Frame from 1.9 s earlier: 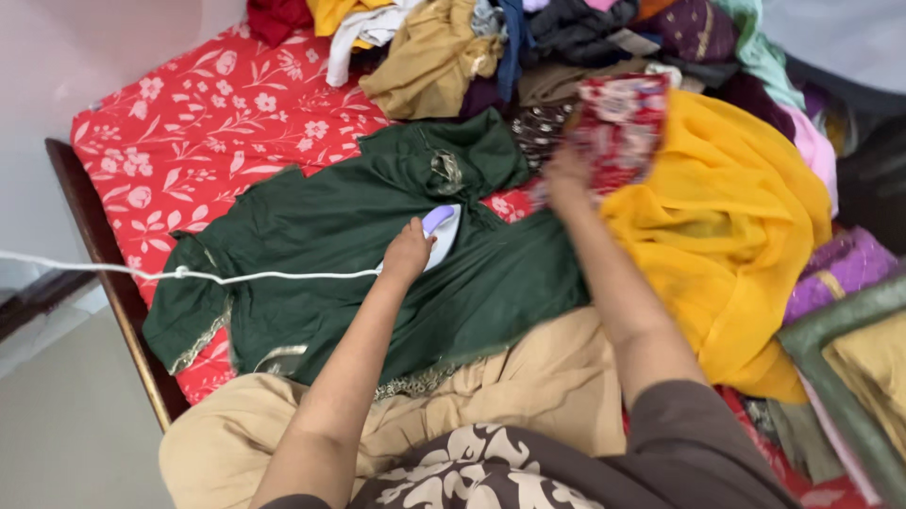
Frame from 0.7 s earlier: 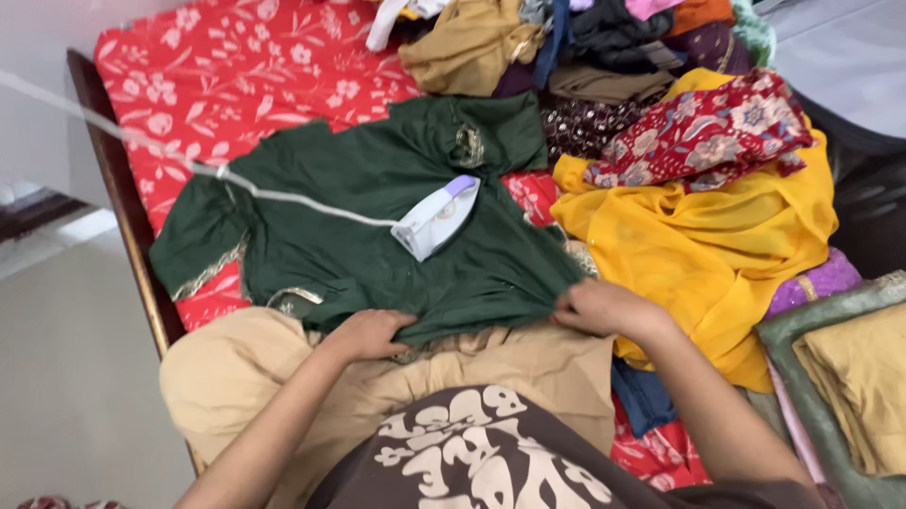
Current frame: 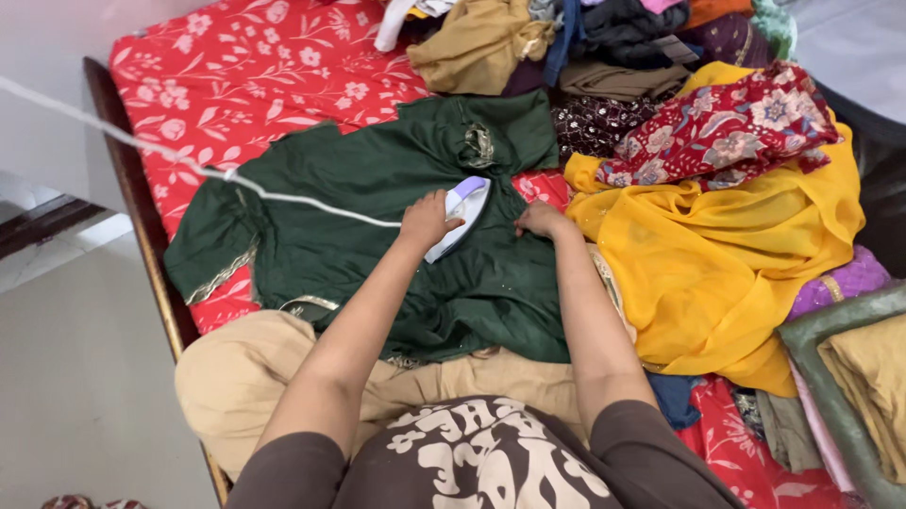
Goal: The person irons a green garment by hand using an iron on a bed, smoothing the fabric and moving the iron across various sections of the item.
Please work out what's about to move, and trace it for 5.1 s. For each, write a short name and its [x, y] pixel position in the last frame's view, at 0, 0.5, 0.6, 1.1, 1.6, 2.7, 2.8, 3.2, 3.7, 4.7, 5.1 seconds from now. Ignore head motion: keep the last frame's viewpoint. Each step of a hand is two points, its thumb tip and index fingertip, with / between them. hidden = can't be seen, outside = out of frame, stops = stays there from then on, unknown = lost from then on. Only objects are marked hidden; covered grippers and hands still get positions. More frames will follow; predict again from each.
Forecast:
white and purple iron: [459, 216] [440, 230] [435, 232] [516, 193] [439, 227] [447, 214] [484, 204] [433, 222] [420, 216] [396, 216] [422, 201]
green garment with gold trim: [389, 233] [407, 225] [408, 225] [407, 232] [407, 235] [407, 235] [407, 235] [407, 235] [407, 235] [403, 223] [395, 221]
left hand: [459, 216]/[443, 193] [429, 234]/[424, 212] [425, 233]/[421, 211] [509, 194]/[503, 173] [427, 229]/[423, 203] [436, 218]/[433, 191] [477, 209]/[475, 184] [421, 226]/[423, 201] [418, 222]/[416, 196] [269, 265]/[258, 264] [279, 267]/[263, 266]
right hand: [521, 229]/[523, 225] [532, 184]/[538, 184] [543, 179]/[545, 183] [560, 173]/[551, 179] [601, 142]/[593, 141] [601, 139]/[592, 138] [599, 140]/[591, 139] [599, 139]/[591, 140] [452, 151]/[446, 146] [410, 200]/[392, 194] [435, 215]/[419, 212]

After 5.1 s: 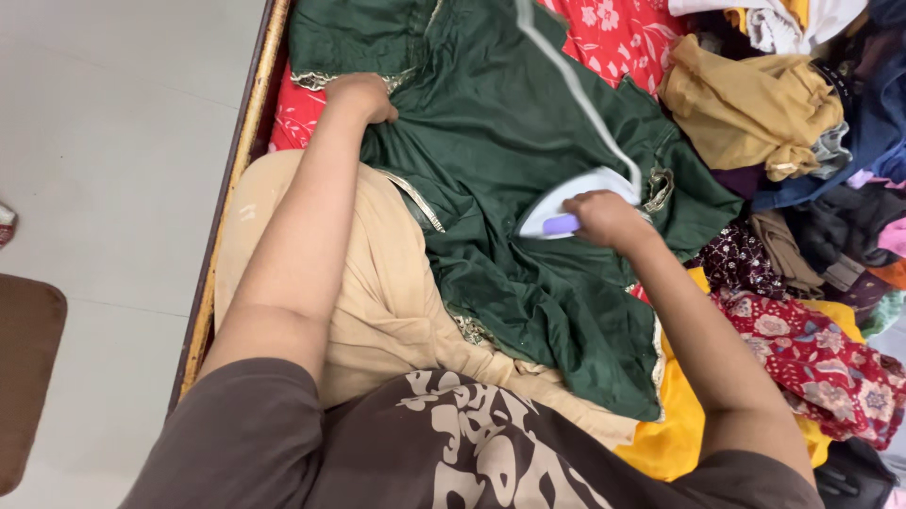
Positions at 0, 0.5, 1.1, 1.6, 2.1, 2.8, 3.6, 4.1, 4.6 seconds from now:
white and purple iron: [578, 206] [495, 174] [470, 153] [453, 161] [404, 120] [426, 142] [464, 145] [489, 198] outside
green garment with gold trim: [503, 167] [520, 170] [534, 174] [533, 174] [524, 167] [524, 167] [524, 167] [522, 185] [519, 172]
left hand: [393, 120]/[373, 98] [388, 129]/[366, 87] [373, 131]/[357, 84] [365, 105]/[359, 88] [332, 21]/[331, 3] outside [314, 6]/outside [407, 71]/[403, 67] [424, 139]/[418, 121]
right hand: [577, 231]/[565, 212] [497, 167]/[506, 150] [471, 137]/[484, 120] [451, 149]/[451, 133] [401, 110]/[408, 89] [424, 138]/[431, 119] [465, 133]/[480, 118] [487, 198]/[485, 180] outside

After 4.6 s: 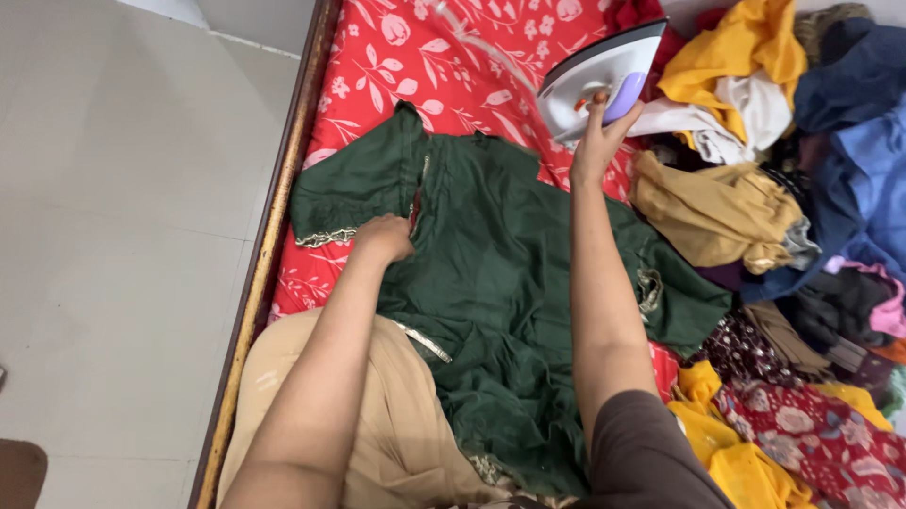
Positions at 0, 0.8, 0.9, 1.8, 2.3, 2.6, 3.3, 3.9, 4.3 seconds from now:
white and purple iron: [599, 85] [572, 103] [572, 105] [579, 94] [575, 103] [572, 105] [557, 107] [534, 112] [534, 112]
left hand: [407, 256]/[401, 238] [410, 233]/[397, 224] [410, 233]/[395, 225] [410, 237]/[396, 229] [414, 234]/[394, 222] [416, 232]/[393, 226] [414, 231]/[391, 222] [402, 226]/[389, 215] [411, 178]/[392, 168]
right hand: [599, 101]/[632, 90] [571, 123]/[600, 105] [570, 124]/[594, 108] [585, 116]/[602, 98] [588, 132]/[610, 111] [572, 113]/[584, 116] [554, 131]/[583, 123] [594, 320]/[620, 321] [651, 283]/[649, 287]

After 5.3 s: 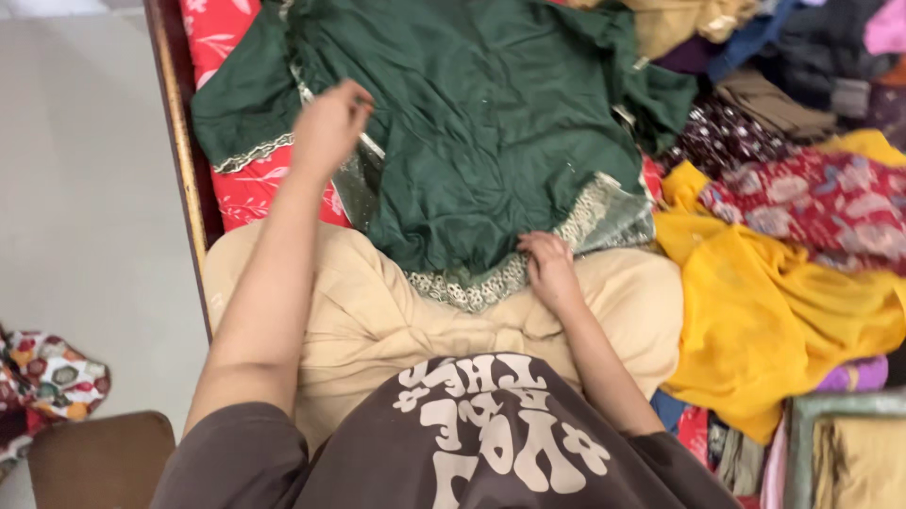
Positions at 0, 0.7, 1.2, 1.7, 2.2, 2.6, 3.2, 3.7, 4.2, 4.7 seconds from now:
green garment with gold trim: [474, 127] [480, 143] [473, 169] [464, 138] [484, 126] [472, 126] [468, 127] [470, 145] [458, 156] [451, 164]
left hand: [368, 109]/[365, 99] [391, 204]/[377, 194] [426, 225]/[405, 198] [417, 223]/[410, 211] [423, 246]/[412, 233] [401, 236]/[398, 226] [413, 225]/[417, 218] [446, 243]/[441, 203] [446, 227]/[431, 221] [442, 240]/[436, 218]
right hand: [528, 261]/[521, 251] [594, 217]/[592, 204] [435, 276]/[437, 247] [515, 200]/[507, 197] [528, 181]/[529, 175] [509, 187]/[507, 184] [512, 191]/[511, 187] [464, 230]/[459, 222] [460, 238]/[453, 223] [469, 230]/[464, 220]

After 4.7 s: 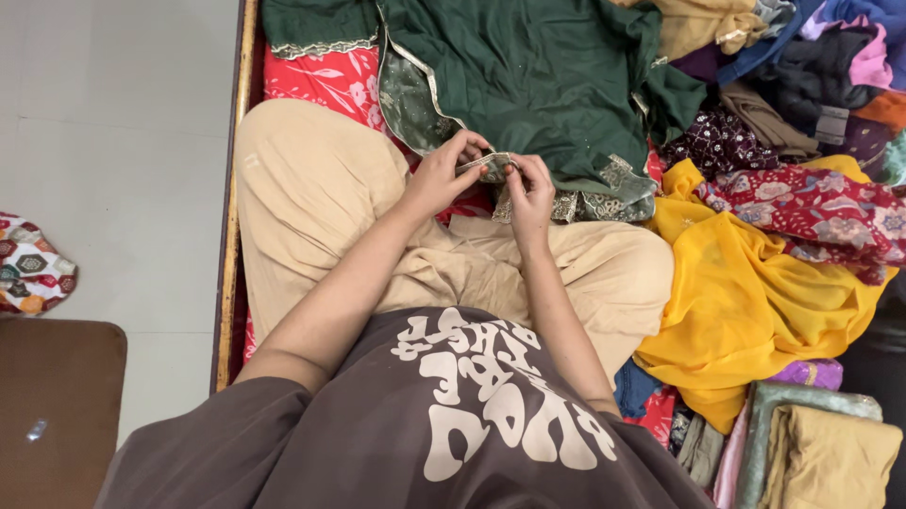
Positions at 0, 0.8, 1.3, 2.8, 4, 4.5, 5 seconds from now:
green garment with gold trim: [517, 81] [536, 83] [542, 82] [536, 84] [536, 80] [544, 78] [551, 77]
left hand: [483, 168]/[482, 146] [496, 144]/[495, 137] [410, 76]/[405, 62] [398, 57]/[391, 59] [468, 121]/[465, 115] [472, 124]/[468, 120] [472, 118]/[474, 109]
right hand: [509, 168]/[507, 157] [522, 178]/[528, 164] [528, 201]/[528, 186] [548, 176]/[546, 173] [553, 191]/[557, 184] [589, 177]/[592, 172] [596, 201]/[606, 192]

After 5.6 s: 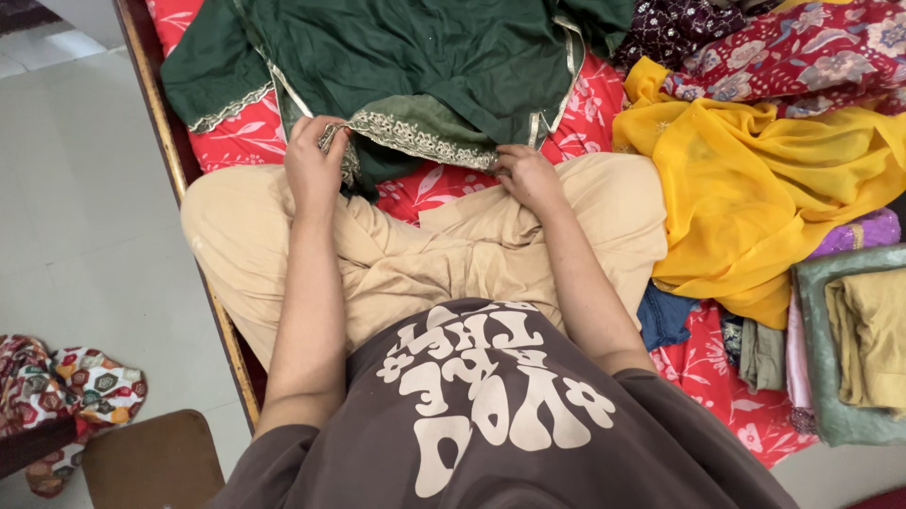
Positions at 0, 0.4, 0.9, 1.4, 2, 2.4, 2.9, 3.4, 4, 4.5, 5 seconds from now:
green garment with gold trim: [413, 64] [411, 69] [412, 81] [410, 94] [399, 87] [393, 55] [393, 94] [402, 135] [411, 122] [405, 130] outside
left hand: [344, 132]/[339, 125] [342, 133]/[337, 126] [342, 135]/[337, 130] [337, 136]/[332, 132] [311, 115]/[304, 112] [300, 117]/[298, 110] [185, 210]/[187, 203] [202, 288]/[203, 281] [221, 292]/[219, 246] [197, 288]/[201, 260] unknown
right hand: [502, 177]/[499, 169] [490, 194]/[493, 187] [489, 198]/[493, 176] [487, 212]/[489, 191] [474, 214]/[478, 181] [505, 160]/[500, 152] [677, 166]/[672, 165] [625, 242]/[623, 235] [627, 244]/[636, 203] [659, 227]/[662, 210] outside

